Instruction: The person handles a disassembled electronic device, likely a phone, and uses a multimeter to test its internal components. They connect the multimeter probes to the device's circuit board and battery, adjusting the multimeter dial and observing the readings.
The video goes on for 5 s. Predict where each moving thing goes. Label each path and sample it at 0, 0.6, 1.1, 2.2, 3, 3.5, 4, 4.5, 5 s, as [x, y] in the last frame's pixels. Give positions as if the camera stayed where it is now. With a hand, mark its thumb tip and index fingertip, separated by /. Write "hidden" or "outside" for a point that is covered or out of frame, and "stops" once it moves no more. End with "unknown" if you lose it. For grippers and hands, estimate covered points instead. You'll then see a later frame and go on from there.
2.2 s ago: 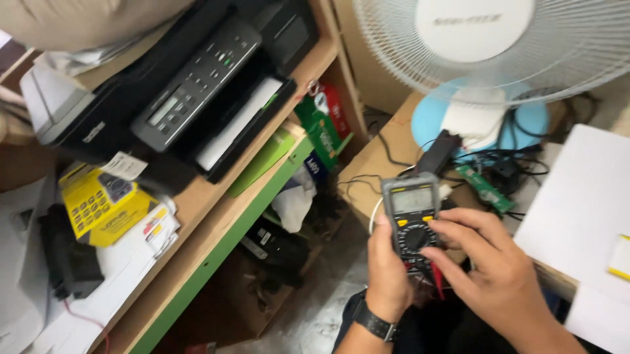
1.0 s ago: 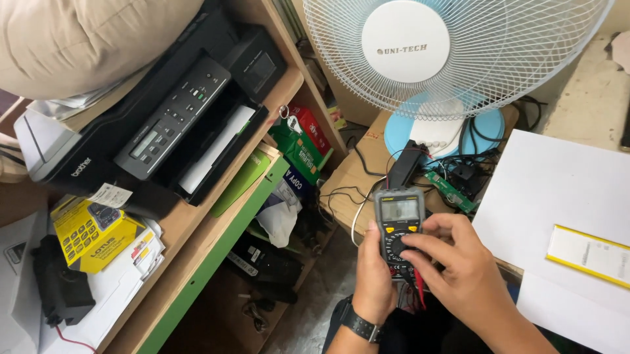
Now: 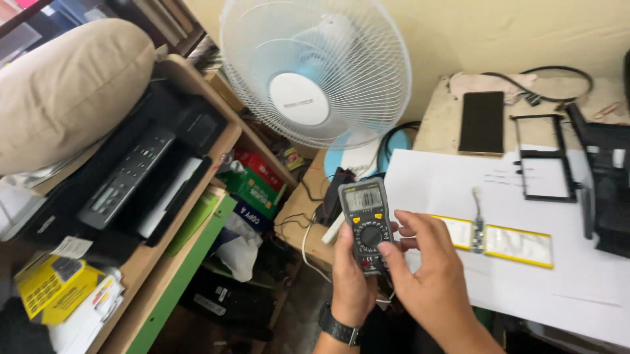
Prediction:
grey digital multimeter: [369, 224] [398, 196] [418, 167] [423, 173] stops
red test probe with lead: hidden hidden hidden [410, 302] [410, 319] [443, 305] [425, 229] [418, 208] [441, 228]
black test probe with lead: hidden hidden hidden hidden [414, 305] [452, 315] [459, 233] [530, 222] [552, 218]
left hand: [346, 226]/[376, 210] [382, 191]/[381, 211] [403, 162]/[406, 180] unknown
right hand: [387, 245]/[399, 213] [384, 289]/[397, 297] [392, 304]/[387, 316] [406, 272]/[382, 276] [416, 312]/[407, 308] [445, 324]/[436, 325] [462, 243]/[463, 220] [509, 212]/[502, 201] [520, 215]/[519, 207]

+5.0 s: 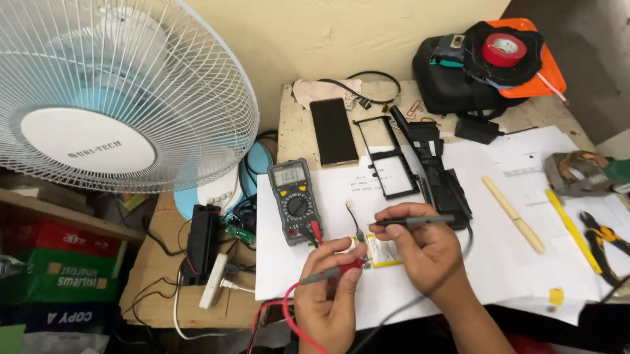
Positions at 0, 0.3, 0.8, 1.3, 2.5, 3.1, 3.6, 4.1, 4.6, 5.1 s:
grey digital multimeter: [295, 202] [295, 202] [295, 202] [295, 202] [295, 202] [295, 202] [295, 202] [295, 202] [283, 191] [298, 206]
red test probe with lead: [335, 271] [338, 265] [334, 264] [334, 266] [342, 265] [344, 264] [342, 263] [300, 274] [218, 237] [242, 242]
black test probe with lead: [413, 221] [407, 227] [406, 225] [411, 229] [393, 233] [389, 231] [398, 232] [322, 266] [230, 245] [250, 243]
left hand: [350, 266]/[356, 256] [351, 266]/[352, 255] [346, 265]/[348, 255] [345, 267]/[347, 255] [350, 265]/[354, 255] [350, 263]/[357, 254] [351, 264]/[356, 255] [322, 276]/[324, 255] [229, 231]/[249, 247] [287, 235]/[271, 222]
right hand: [391, 225]/[387, 217] [388, 237]/[386, 228] [390, 239]/[388, 228] [390, 240]/[390, 231] [377, 244]/[375, 236] [376, 241]/[373, 234] [383, 241]/[380, 231] [333, 282]/[326, 263] [269, 212]/[294, 164] [302, 206]/[287, 186]

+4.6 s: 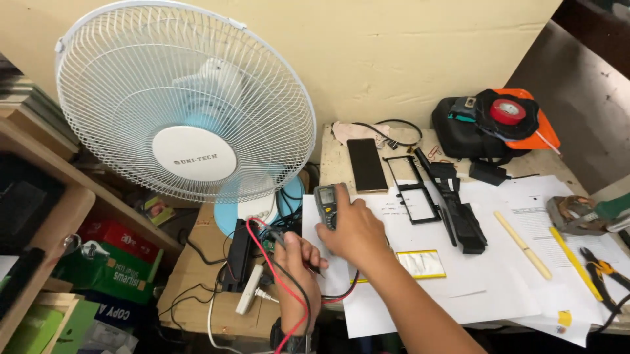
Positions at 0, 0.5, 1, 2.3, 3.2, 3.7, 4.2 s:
grey digital multimeter: [330, 207] [347, 218] [360, 223] [360, 191] [347, 195] stops
red test probe with lead: [279, 239] [298, 245] [314, 249] [291, 239] [293, 236] [345, 252] [340, 249]
black test probe with lead: [287, 247] [304, 246] [319, 250] [295, 242] [297, 237] [342, 254] [336, 252]
yellow-edged battery pack with circuit board: [404, 265] [404, 265] [404, 265] [404, 265] [404, 265] [395, 266] [389, 268]
left hand: [288, 234]/[302, 250] [337, 241]/[323, 230] [356, 260]/[321, 260] [308, 235]/[313, 243] [301, 239]/[315, 240] [366, 279]/[341, 271] [340, 265]/[340, 262]
right hand: [318, 224]/[339, 186] [354, 217]/[338, 201] [367, 217]/[359, 196] [337, 203]/[367, 169] [331, 206]/[363, 173] [370, 282]/[366, 252] [375, 284]/[374, 256]

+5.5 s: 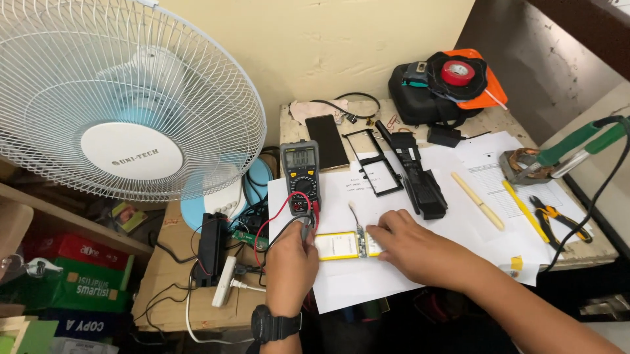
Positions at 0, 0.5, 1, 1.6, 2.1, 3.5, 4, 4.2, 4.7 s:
red test probe with lead: [308, 227] [307, 227] [335, 234] [334, 247] [334, 244] [359, 244] stops
black test probe with lead: [304, 230] [303, 230] [330, 239] [417, 257] [427, 249] [419, 253] [416, 255] stops
yellow-edged battery pack with circuit board: [361, 244] [379, 246] stops
left hand: [307, 240]/[307, 241] [306, 246]/[307, 244] [339, 249]/[345, 245] [344, 240]/[353, 210] [349, 247]/[347, 238] [368, 243]/[371, 236] stops
right hand: [381, 256]/[370, 233] [401, 257]/[385, 235] [348, 250]/[340, 226] [412, 258]/[401, 248] [431, 240]/[404, 234] [405, 248]/[401, 247] [402, 251]/[398, 255] stops

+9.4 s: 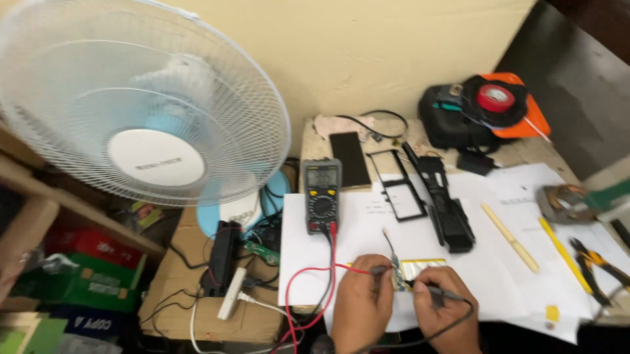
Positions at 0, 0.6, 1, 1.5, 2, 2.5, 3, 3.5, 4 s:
black test probe with lead: [436, 291] [449, 294] [446, 294] [447, 295] [445, 294] [447, 294] [446, 291] stops
right hand: [423, 283]/[419, 282] [431, 286]/[426, 286] [431, 286]/[426, 288] [430, 286]/[426, 289] [428, 285]/[424, 289] [431, 286]/[424, 288] [432, 286]/[427, 285] [432, 285]/[427, 283] [435, 279]/[430, 276]

